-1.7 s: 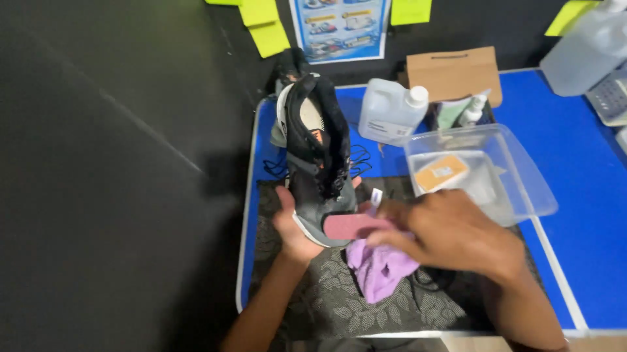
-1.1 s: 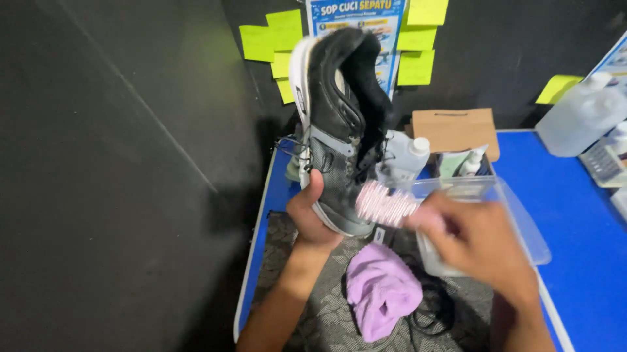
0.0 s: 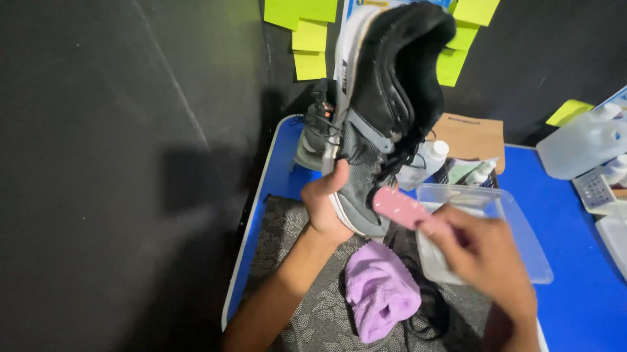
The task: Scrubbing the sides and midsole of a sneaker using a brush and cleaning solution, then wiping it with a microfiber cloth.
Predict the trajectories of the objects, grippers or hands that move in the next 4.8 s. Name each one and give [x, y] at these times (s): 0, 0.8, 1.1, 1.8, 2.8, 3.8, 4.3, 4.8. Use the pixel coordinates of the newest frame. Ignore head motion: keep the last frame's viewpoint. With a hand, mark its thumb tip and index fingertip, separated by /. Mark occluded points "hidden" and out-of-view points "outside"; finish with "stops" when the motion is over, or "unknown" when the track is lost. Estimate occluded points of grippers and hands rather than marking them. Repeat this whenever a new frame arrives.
black and grey sneaker: [380, 119] [379, 126] [376, 121] [411, 140] [420, 145] [413, 142] [394, 137] [408, 145]
pink scrub brush: [406, 210] [460, 239] [462, 236] [424, 198] [414, 208] [409, 208] [389, 227] [401, 210]
left hand: [343, 163]/[357, 151] [342, 162]/[379, 157] [342, 159]/[375, 140] [368, 167]/[391, 163] [368, 169]/[423, 191] [352, 154]/[404, 153] [338, 145]/[394, 138] [367, 154]/[392, 166]
right hand: [426, 229]/[427, 247] [450, 240]/[479, 236] [461, 232]/[480, 235] [448, 212]/[444, 228] [435, 216]/[445, 237] [428, 216]/[447, 243] [407, 234]/[448, 260] [413, 216]/[451, 247]

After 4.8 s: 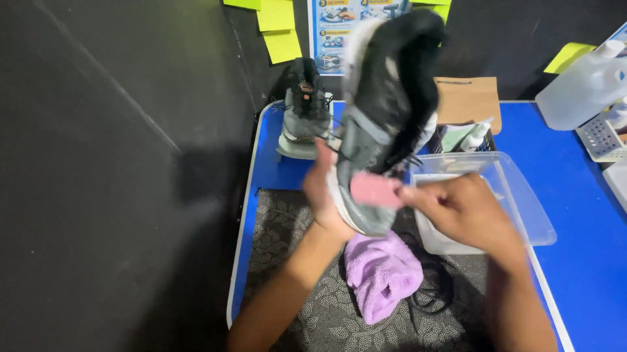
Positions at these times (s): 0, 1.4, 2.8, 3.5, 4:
black and grey sneaker: [382, 122] [363, 114] [397, 129] [377, 117] [384, 128]
pink scrub brush: [384, 192] [384, 218] [394, 177] [446, 214] [485, 176]
left hand: [340, 137]/[369, 146] [300, 136]/[354, 119] [335, 150]/[400, 157] [312, 136]/[361, 124] [345, 147]/[364, 135]
right hand: [396, 196]/[440, 224] [404, 223]/[449, 235] [416, 168]/[450, 201] [441, 215]/[472, 211] [517, 177]/[512, 181]

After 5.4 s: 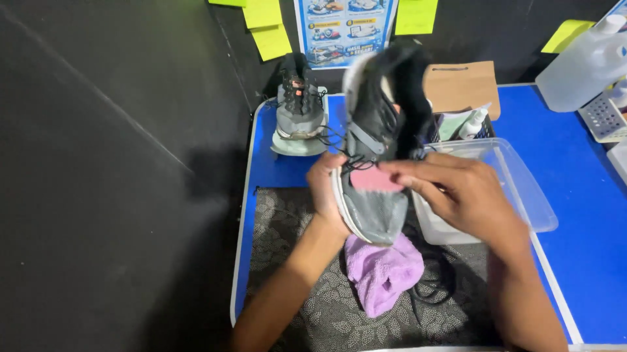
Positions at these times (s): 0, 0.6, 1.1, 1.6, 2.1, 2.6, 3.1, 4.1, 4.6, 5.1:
black and grey sneaker: [382, 142] [345, 122] [354, 132] [348, 129] [349, 128] [350, 136] [339, 126] [366, 140] [366, 140] [369, 146]
pink scrub brush: [380, 178] [382, 203] [378, 172] [362, 211] [386, 175] [464, 177] [464, 184] [362, 214] [372, 176] [361, 222]
left hand: [343, 159]/[371, 152] [311, 144]/[338, 118] [317, 158]/[366, 140] [311, 145]/[355, 130] [308, 148]/[332, 114] [321, 156]/[346, 139] [310, 149]/[327, 129] [329, 151]/[339, 144] [333, 148]/[354, 142] [325, 146]/[358, 138]
right hand: [403, 187]/[384, 165] [410, 211]/[384, 197] [399, 191]/[382, 164] [389, 228]/[365, 211] [409, 193]/[395, 174] [457, 177]/[474, 180] [446, 183]/[467, 186] [387, 234]/[362, 221] [394, 193]/[377, 169] [390, 245]/[353, 216]

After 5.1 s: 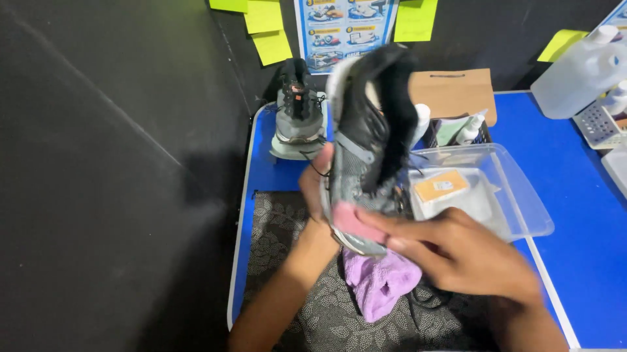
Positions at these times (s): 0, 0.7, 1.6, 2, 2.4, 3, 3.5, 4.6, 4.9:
black and grey sneaker: [370, 149] [367, 145] [346, 133] [343, 131] [352, 131] [380, 149] [363, 142] [339, 131] [349, 135]
pink scrub brush: [362, 224] [367, 226] [389, 185] [387, 194] [371, 223] [374, 174] [356, 185] [367, 214] [378, 223]
left hand: [326, 148]/[359, 141] [329, 142]/[355, 130] [307, 137]/[342, 110] [301, 136]/[335, 114] [311, 138]/[338, 120] [326, 143]/[344, 127] [325, 144]/[333, 186] [294, 137]/[334, 115] [302, 133]/[343, 112]
right hand: [391, 247]/[354, 217] [397, 245]/[360, 223] [415, 204]/[394, 177] [410, 221]/[386, 208] [403, 243]/[371, 232] [396, 195]/[379, 171] [370, 212]/[345, 187] [390, 231]/[357, 212] [405, 242]/[370, 230]

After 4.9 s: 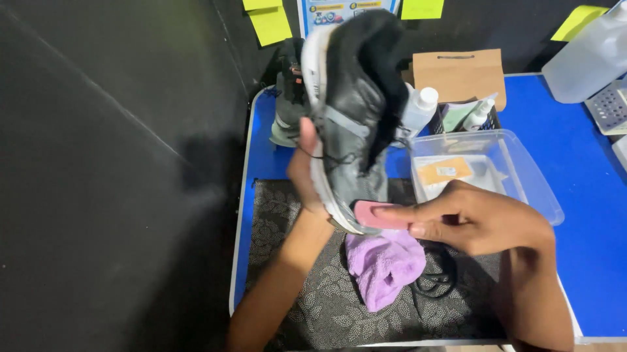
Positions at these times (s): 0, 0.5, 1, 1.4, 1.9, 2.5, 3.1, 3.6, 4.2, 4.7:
black and grey sneaker: [353, 122] [350, 115] [367, 125] [352, 117] [371, 129] [387, 141] [388, 142] [370, 130] [375, 128] [366, 130]
pink scrub brush: [384, 216] [399, 193] [444, 170] [443, 192] [442, 174] [387, 204] [387, 180] [392, 223] [399, 226] [410, 227]
left hand: [303, 121]/[346, 97] [298, 120]/[346, 95] [320, 125]/[352, 105] [305, 122]/[342, 107] [334, 128]/[360, 115] [346, 130]/[368, 144] [340, 133]/[356, 134] [327, 126]/[363, 114] [334, 128]/[349, 118] [324, 129]/[358, 115]
right hand: [413, 235]/[376, 223] [440, 201]/[395, 213] [472, 192]/[444, 175] [433, 197]/[455, 202] [482, 190]/[466, 173] [408, 211]/[383, 206] [397, 208]/[377, 198] [414, 246]/[381, 217] [423, 244]/[388, 215] [433, 244]/[399, 217]

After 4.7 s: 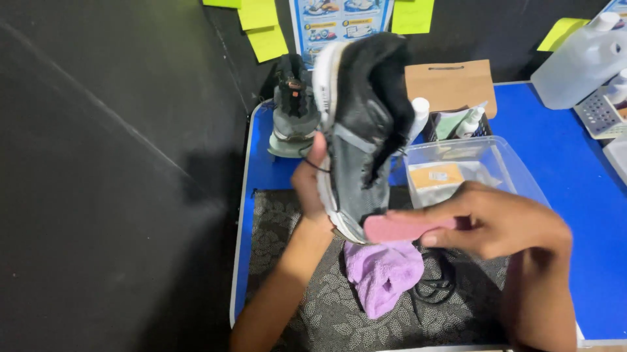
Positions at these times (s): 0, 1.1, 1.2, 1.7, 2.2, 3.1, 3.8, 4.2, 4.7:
black and grey sneaker: [361, 137] [349, 154] [343, 150] [323, 163] [348, 181] [375, 184] [327, 220] [325, 199] [323, 201]
pink scrub brush: [402, 229] [494, 172] [497, 175] [490, 171] stops
purple microfiber cloth: [382, 274] [382, 274] [382, 274] [374, 279] [360, 273] [380, 264] [437, 264] [341, 279] [396, 284]
left hand: [320, 137]/[352, 123] [341, 159]/[360, 136] [332, 159]/[358, 140] [291, 167]/[323, 156] [323, 211]/[352, 197] [358, 235]/[355, 233] [288, 213]/[330, 197] [293, 221]/[323, 195] [355, 254]/[360, 233]
right hand: [426, 245]/[393, 220] [507, 138]/[501, 118] [509, 136]/[506, 105] [379, 280]/[367, 261] [353, 318]/[359, 223] [386, 293]/[384, 254] [462, 276]/[456, 276] [335, 298]/[353, 234] [387, 286]/[396, 299]

